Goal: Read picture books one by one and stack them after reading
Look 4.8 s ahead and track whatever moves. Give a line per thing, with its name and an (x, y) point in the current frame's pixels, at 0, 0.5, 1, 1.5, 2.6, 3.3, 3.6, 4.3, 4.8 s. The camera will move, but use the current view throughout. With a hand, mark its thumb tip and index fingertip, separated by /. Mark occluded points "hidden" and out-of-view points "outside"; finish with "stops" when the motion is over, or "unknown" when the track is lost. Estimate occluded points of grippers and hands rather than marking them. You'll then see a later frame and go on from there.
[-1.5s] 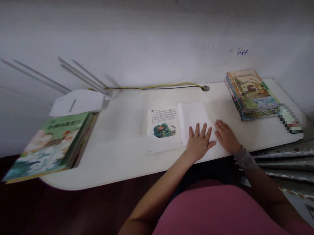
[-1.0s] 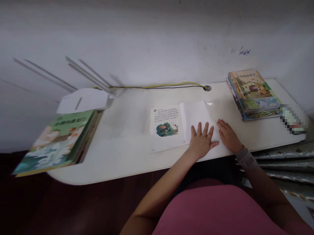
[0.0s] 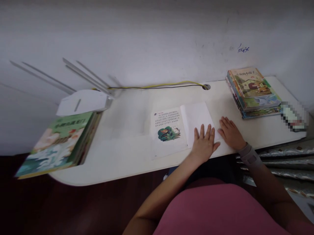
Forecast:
pink picture book: (184, 128) (187, 127) (187, 127) (188, 125) (191, 124) (193, 122) stops
clear plastic book cover: (184, 129) (187, 128) (188, 128) (189, 126) (191, 125) (192, 124) (192, 124) (189, 123) (190, 123)
left hand: (219, 143)/(215, 129) (222, 145)/(216, 128) (208, 136)/(203, 123) (210, 135)/(205, 122) (209, 137)/(205, 123) (210, 136)/(207, 122) (212, 135)/(209, 122) (177, 136)/(167, 125) (176, 139)/(164, 127)
right hand: (219, 131)/(218, 121) (218, 131)/(218, 121) (217, 132)/(220, 119) (217, 132)/(221, 119) (217, 134)/(216, 122) (217, 134)/(216, 122) (217, 134)/(216, 122) (196, 144)/(193, 130) (192, 144)/(190, 130)

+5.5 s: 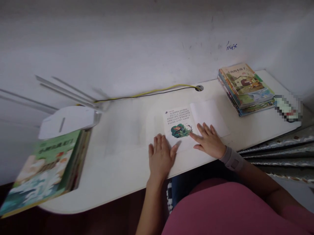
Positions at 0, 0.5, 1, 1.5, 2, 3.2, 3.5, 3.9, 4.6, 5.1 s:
pink picture book: (194, 125) (194, 124) (194, 124) (196, 123) (197, 123) (200, 124) (199, 125) (200, 124) (201, 124) (202, 125)
clear plastic book cover: (188, 127) (189, 126) (189, 126) (191, 125) (192, 125) (197, 125) (197, 126) (197, 124) (196, 126) (184, 131)
left hand: (176, 146)/(164, 136) (180, 140)/(169, 128) (181, 147)/(165, 136) (181, 147)/(166, 136) (181, 146)/(168, 135) (181, 144)/(169, 135) (180, 138)/(172, 129) (165, 132)/(175, 133) (208, 141)/(203, 128) (180, 142)/(176, 135)
right hand: (194, 147)/(190, 134) (195, 147)/(190, 133) (195, 147)/(191, 134) (197, 146)/(193, 133) (199, 145)/(194, 132) (202, 144)/(197, 131) (201, 145)/(199, 128) (199, 148)/(200, 128) (235, 126)/(240, 115) (194, 146)/(190, 131)

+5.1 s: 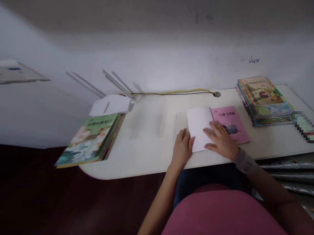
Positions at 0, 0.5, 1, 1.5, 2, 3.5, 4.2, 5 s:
clear plastic book cover: (197, 130) (193, 129) (192, 129) (192, 129) (191, 129) (191, 130) stops
left hand: (193, 139)/(190, 132) (197, 141)/(192, 131) (199, 141)/(191, 131) (200, 142)/(191, 132) (200, 142)/(192, 130) (200, 144)/(192, 131) (189, 143)/(182, 130) (188, 144)/(183, 134)
right hand: (205, 145)/(203, 130) (202, 134)/(202, 129) (202, 134)/(198, 127) (203, 116)/(203, 103) (202, 118)/(204, 110) (210, 150)/(206, 134) (210, 132)/(209, 116) (213, 122)/(209, 113)

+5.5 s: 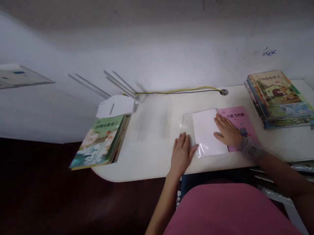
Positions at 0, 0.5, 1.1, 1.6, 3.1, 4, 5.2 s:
pink picture book: (222, 131) (223, 131) (222, 131) (219, 129) (219, 130) (236, 133) (226, 126)
clear plastic book cover: (195, 134) (195, 134) (193, 134) (196, 132) (195, 134) (222, 121) hidden
left hand: (195, 147)/(189, 136) (196, 147)/(190, 136) (184, 144)/(176, 133) (202, 150)/(194, 138) (202, 160)/(198, 150) (222, 133)/(219, 121) (250, 161)/(251, 143)
right hand: (215, 133)/(214, 119) (214, 131)/(213, 119) (210, 136)/(211, 122) (208, 133)/(209, 120) (186, 138)/(185, 127) (218, 127)/(213, 119) (229, 128)/(223, 121)

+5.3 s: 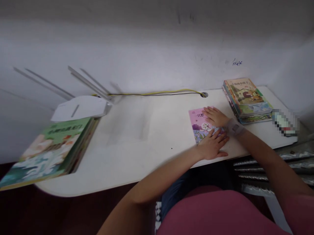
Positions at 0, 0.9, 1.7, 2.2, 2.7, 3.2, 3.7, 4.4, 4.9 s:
pink picture book: (206, 126) (211, 133) (246, 87) (245, 91) stops
clear plastic book cover: hidden hidden hidden hidden hidden (132, 121) (128, 127) (182, 127) (186, 134)
left hand: (228, 155)/(229, 139) (202, 129)/(198, 128) (245, 94)/(242, 86) (248, 90)/(245, 90) (243, 93)/(242, 84) (167, 117)/(166, 115) (136, 128)/(136, 132) (174, 133)/(172, 123) (162, 146)/(165, 141)
right hand: (207, 120)/(202, 113) (221, 146)/(220, 133) (220, 139)/(217, 131) (220, 139)/(217, 131) (221, 139)/(217, 131) (221, 141)/(218, 132) (221, 141)/(218, 132) (201, 140)/(206, 123) (209, 150)/(207, 138)

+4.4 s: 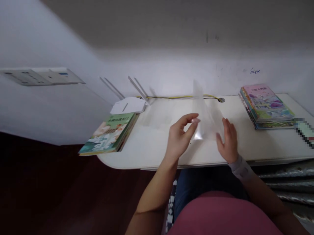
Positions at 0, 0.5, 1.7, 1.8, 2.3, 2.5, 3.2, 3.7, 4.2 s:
green picture book with carp and waves cover: (108, 133) (108, 133) (112, 133) (112, 133) (87, 128) (127, 119) (219, 124) (218, 125) (195, 129)
clear plastic book cover: (205, 117) (204, 131) (197, 130) (197, 130) (197, 130) (197, 130) (197, 130) (188, 130) (181, 129)
left hand: (198, 123)/(197, 116) (182, 139)/(185, 136) unknown
right hand: (217, 135)/(223, 119) (224, 148)/(222, 138) stops

